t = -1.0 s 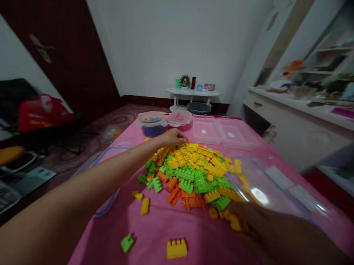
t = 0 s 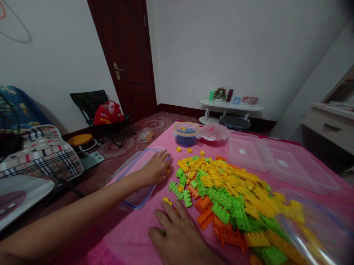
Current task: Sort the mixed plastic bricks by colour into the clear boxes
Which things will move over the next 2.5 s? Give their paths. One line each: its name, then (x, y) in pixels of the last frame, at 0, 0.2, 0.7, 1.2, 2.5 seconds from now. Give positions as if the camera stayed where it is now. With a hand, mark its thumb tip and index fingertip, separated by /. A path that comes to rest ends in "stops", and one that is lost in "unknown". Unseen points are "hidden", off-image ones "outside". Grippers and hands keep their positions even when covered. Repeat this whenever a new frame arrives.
round lid with yellow rim: (186, 129) (186, 129) (186, 129) (189, 121) (198, 198)
left hand: (170, 171)/(173, 168) (177, 187)/(177, 186) (177, 129)/(173, 132) (183, 116)/(182, 117) (163, 230)/(173, 195)
right hand: (152, 245)/(155, 232) (182, 213)/(183, 215) (188, 224)/(182, 217) (184, 227)/(179, 221) (208, 204)/(206, 191)

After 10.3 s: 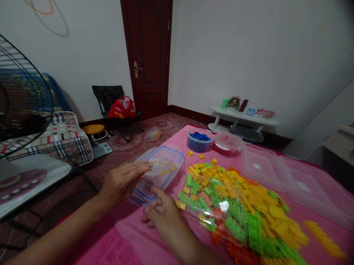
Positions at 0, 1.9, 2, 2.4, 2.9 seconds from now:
round lid with yellow rim: (158, 171) (168, 178) stops
shallow transparent tray: (213, 210) hidden hidden (323, 195) outside
left hand: (142, 178)/(152, 171) (196, 137)/(190, 136) (201, 131)/(196, 134) unknown

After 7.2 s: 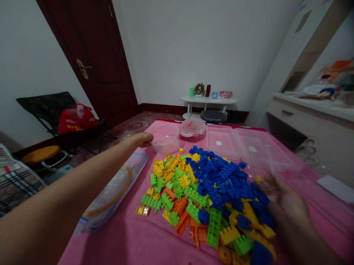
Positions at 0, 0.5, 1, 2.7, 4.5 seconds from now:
shallow transparent tray: hidden hidden (253, 153) (298, 182) hidden
rectangular lid with red rim: (192, 127) (192, 127) (192, 127) (192, 127) (113, 170)
left hand: (158, 141)/(156, 143) (145, 141)/(142, 143) (107, 172)/(112, 160) (107, 161)/(106, 155) (87, 182)/(94, 180)

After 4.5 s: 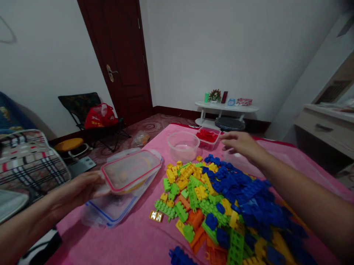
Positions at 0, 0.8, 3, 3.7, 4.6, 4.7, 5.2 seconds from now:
rectangular lid with red rim: (131, 169) (130, 177) stops
small rectangular clear container: (208, 138) (211, 128) (275, 143) (210, 140) (212, 148) stops
bunch of red bricks: (207, 136) (210, 127) (210, 225) stops
left hand: (110, 179)/(116, 177) (103, 184)/(110, 171) (184, 146)/(191, 146) (183, 154)/(187, 148) (181, 152)/(185, 146) (185, 151)/(187, 142) (257, 214)/(262, 198)
right hand: (218, 142)/(216, 139) (213, 138)/(214, 138) (309, 172)/(297, 181) (216, 149)/(215, 149) (239, 155)/(231, 149) (269, 158)/(260, 153) (295, 215)/(282, 198)

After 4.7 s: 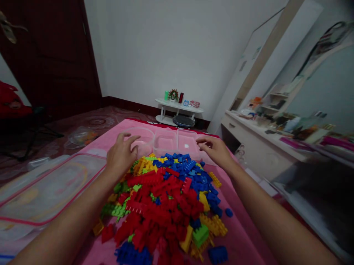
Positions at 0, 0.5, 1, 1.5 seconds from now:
shallow transparent tray: hidden (257, 194) (255, 193) (239, 197)
left hand: (137, 147)/(141, 138) (187, 185)/(191, 174) outside outside/(210, 263)
right hand: (200, 145)/(196, 143) (210, 180)/(207, 171) (267, 206)/(263, 196) (233, 207)/(229, 187)

